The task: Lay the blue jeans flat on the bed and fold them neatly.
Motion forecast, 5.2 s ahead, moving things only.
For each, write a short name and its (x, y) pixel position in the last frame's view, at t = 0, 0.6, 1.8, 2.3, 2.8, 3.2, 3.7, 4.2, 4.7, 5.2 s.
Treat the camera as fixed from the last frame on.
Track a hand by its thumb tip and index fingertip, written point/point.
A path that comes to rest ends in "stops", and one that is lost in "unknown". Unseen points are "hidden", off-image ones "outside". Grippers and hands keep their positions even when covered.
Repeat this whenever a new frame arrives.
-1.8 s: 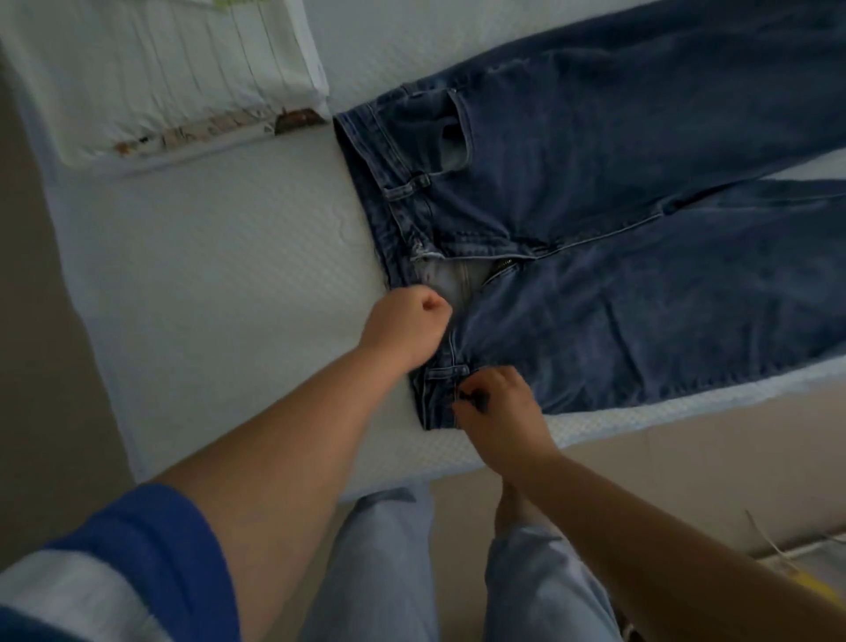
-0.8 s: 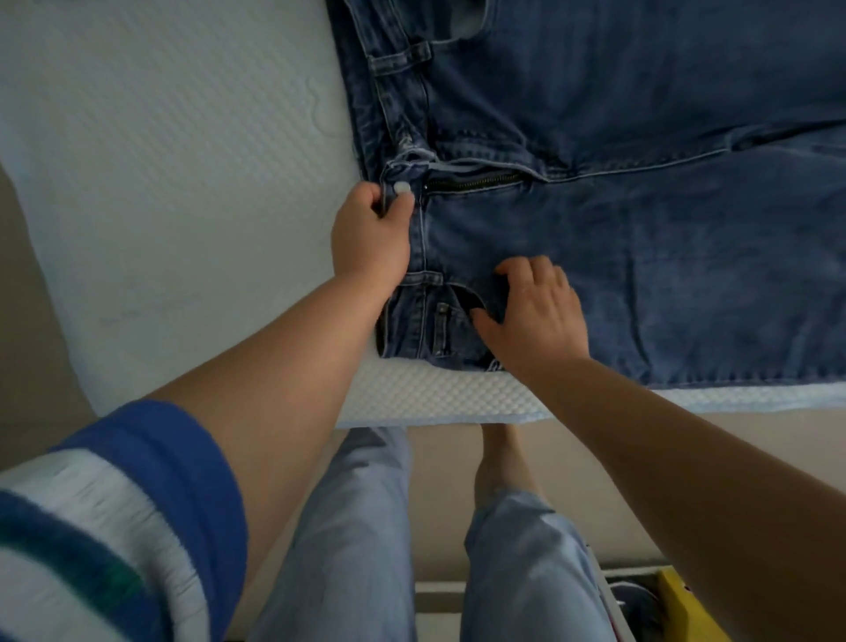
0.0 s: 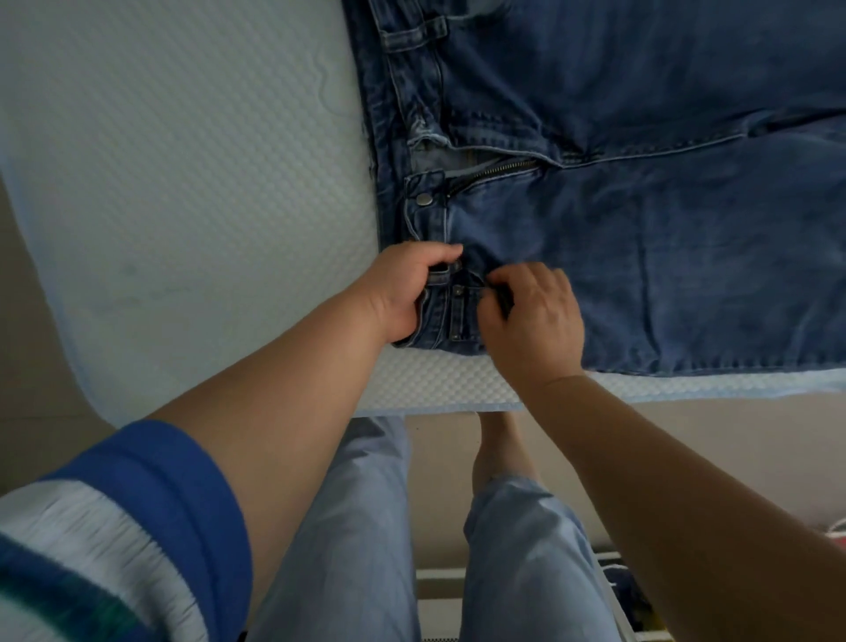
blue denim jeans: (751, 128) (755, 127) (762, 102) (765, 101) (761, 108) (761, 111) (741, 116) (751, 117) (763, 118) (747, 117)
left hand: (466, 255)/(481, 266) (422, 177)/(412, 193) outside outside outside outside outside (447, 153)/(446, 93) (440, 160)/(393, 140) (404, 131)/(396, 135)
right hand: (493, 290)/(496, 278) (449, 332)/(461, 275) (471, 101)/(470, 87) (471, 95)/(474, 80) (473, 97)/(469, 70) (474, 25)/(457, 4) (456, 7)/(446, 11) (506, 162)/(536, 89) (520, 216)/(521, 178) (466, 200)/(480, 152)

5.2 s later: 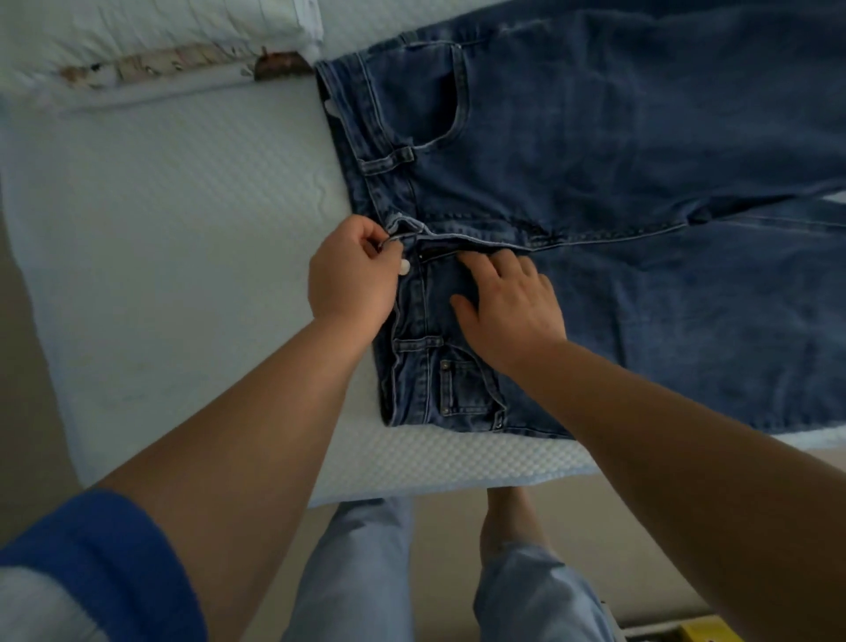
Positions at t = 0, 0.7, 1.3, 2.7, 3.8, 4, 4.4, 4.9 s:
blue denim jeans: (694, 217) (688, 214) (740, 215) outside outside outside (751, 169) outside
left hand: (394, 236)/(387, 241) (378, 234)/(379, 247) (499, 299)/(504, 305) outside outside outside outside outside
right hand: (454, 291)/(464, 247) (400, 245)/(401, 219) (642, 369)/(645, 337) outside outside outside outside outside

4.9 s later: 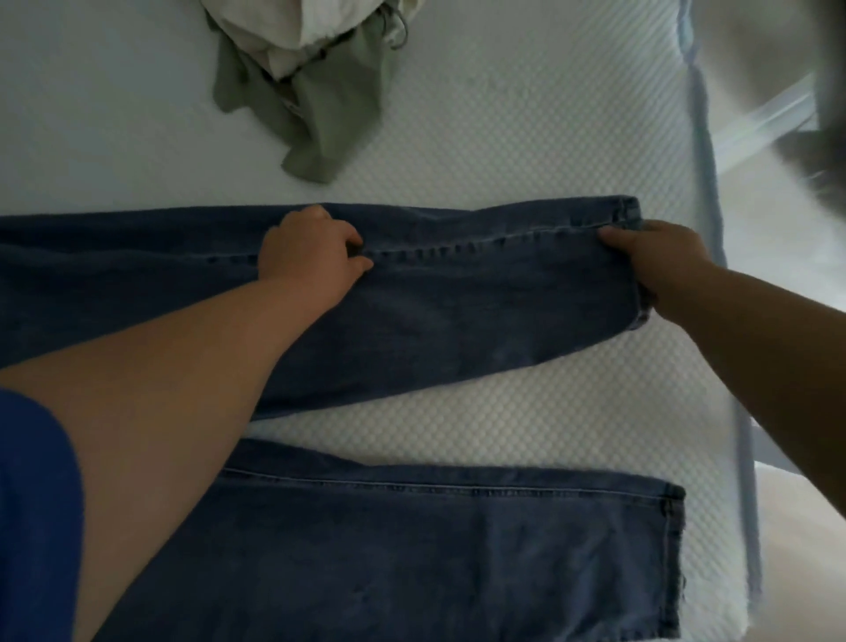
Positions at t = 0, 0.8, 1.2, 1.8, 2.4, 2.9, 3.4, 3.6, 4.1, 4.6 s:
blue denim jeans: (145, 397) (329, 327) (362, 347) (341, 364) (283, 389) (124, 453) (99, 458) (92, 458) (108, 457) (105, 457)
left hand: (374, 254)/(358, 234) (667, 155)/(665, 127) (679, 178)/(664, 155) (648, 120)/(661, 130) (552, 237)/(564, 228) (199, 263)/(203, 264) (119, 277)/(121, 268) (118, 272)/(102, 266) (99, 202)/(102, 210) (79, 242)/(83, 232)
right hand: (595, 227)/(601, 236) (692, 146)/(683, 151) (663, 206)/(659, 160) (674, 263)/(668, 283) (673, 313)/(683, 304) (388, 281)/(392, 261) (305, 262)/(321, 262) (302, 261)/(316, 262) (291, 232)/(298, 231) (282, 218)/(295, 220)

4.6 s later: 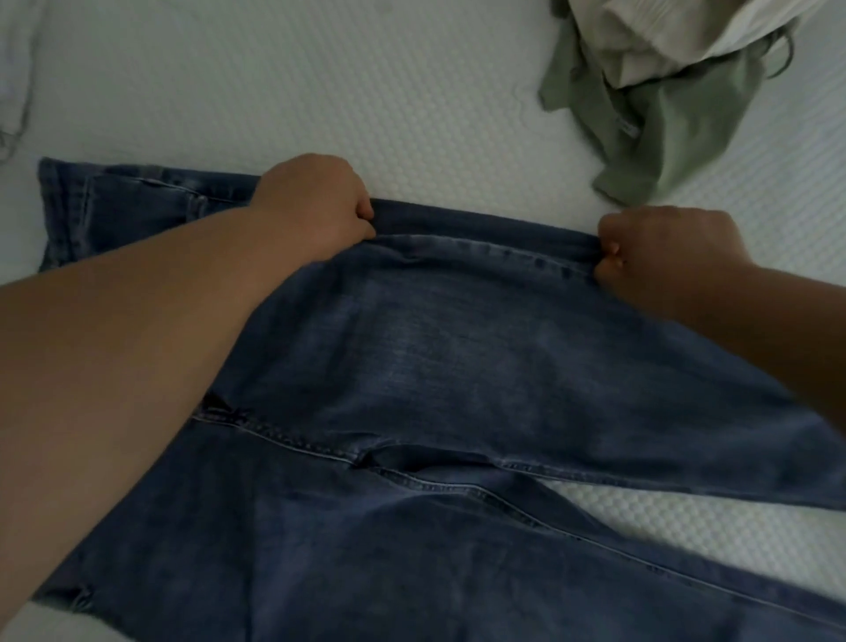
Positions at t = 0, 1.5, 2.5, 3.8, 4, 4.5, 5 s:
blue denim jeans: (364, 453) (363, 451) (357, 446) (357, 470) (356, 467) (319, 505) (338, 482)
left hand: (377, 220)/(371, 208) (384, 237)/(384, 199) (152, 240)/(145, 219) outside/(111, 624) (120, 613)/(125, 617) (27, 605)/(35, 613) outside
right hand: (600, 248)/(610, 252) (457, 246)/(457, 203) (366, 306)/(386, 238) outside/(384, 603) outside/(385, 605) outside/(368, 638) (492, 481)/(508, 463)

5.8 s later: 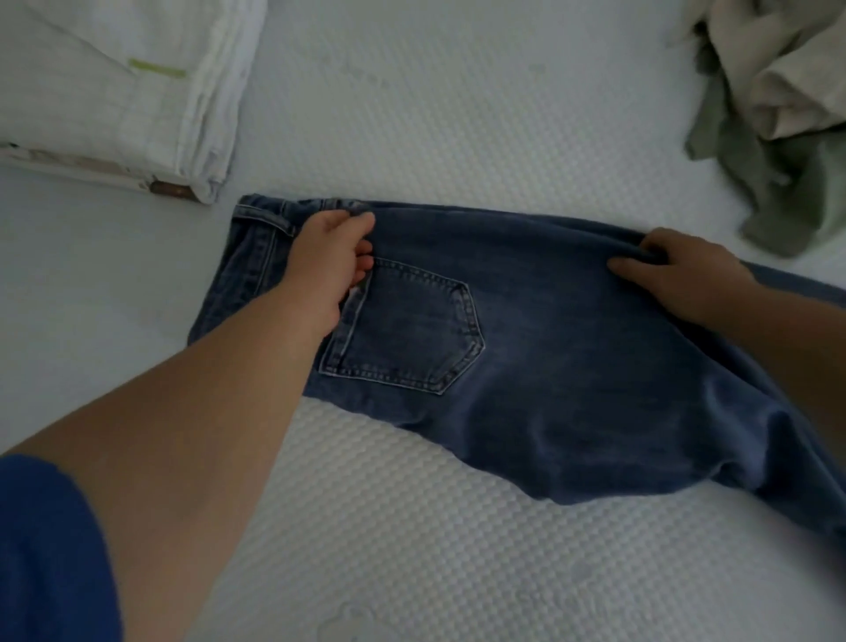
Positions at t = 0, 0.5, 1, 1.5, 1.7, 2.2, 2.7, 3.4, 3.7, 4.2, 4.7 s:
blue denim jeans: (582, 364) (550, 365) (535, 360) (603, 373) (621, 369) (737, 397) outside outside outside outside (789, 399)
left hand: (369, 210)/(366, 215) (293, 233)/(245, 205) (266, 233)/(234, 226) (482, 407)/(489, 370) (610, 465)/(611, 419) outside outside outside outside outside (810, 505)/(800, 475)
right hand: (605, 259)/(625, 261) (526, 233)/(545, 217) (485, 217)/(505, 196) (746, 529)/(774, 475) (845, 602)/outside outside outside outside outside outside outside

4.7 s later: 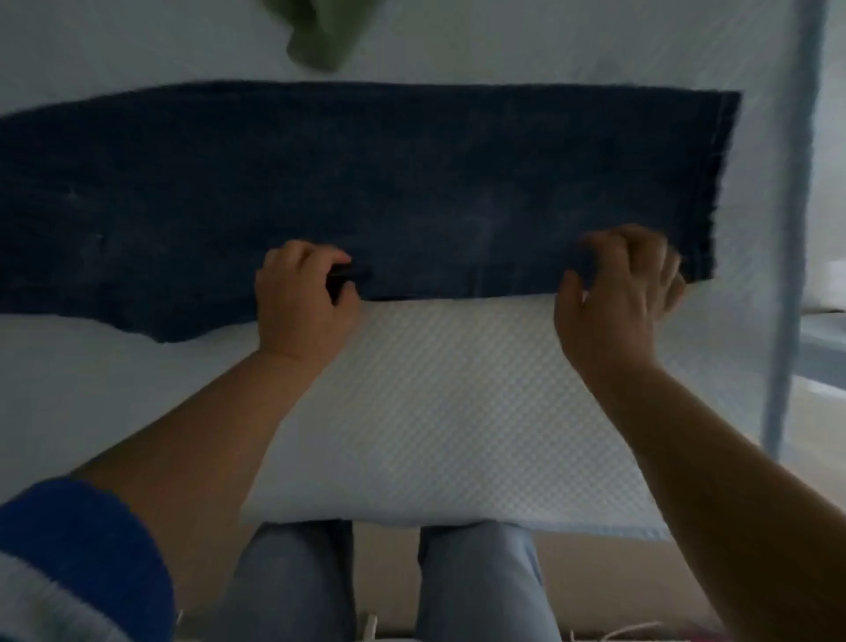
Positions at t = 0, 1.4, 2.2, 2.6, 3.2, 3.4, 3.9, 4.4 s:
blue denim jeans: (251, 199) (165, 239) (211, 223) (218, 217) (208, 216) (176, 214) (214, 213) (211, 212)
left hand: (349, 283)/(345, 262) (153, 351)/(182, 336) (143, 250)/(96, 184) (133, 238)/(78, 180) (112, 215)/(42, 163) (194, 218)/(170, 148) (231, 256)/(206, 180) (228, 318)/(223, 236)
right hand: (578, 275)/(589, 239) (264, 344)/(270, 345) (223, 145)/(240, 97) (214, 110)/(231, 103) (194, 107)/(195, 64) (208, 245)/(214, 213) (328, 307)/(348, 290) (330, 307)/(338, 289)

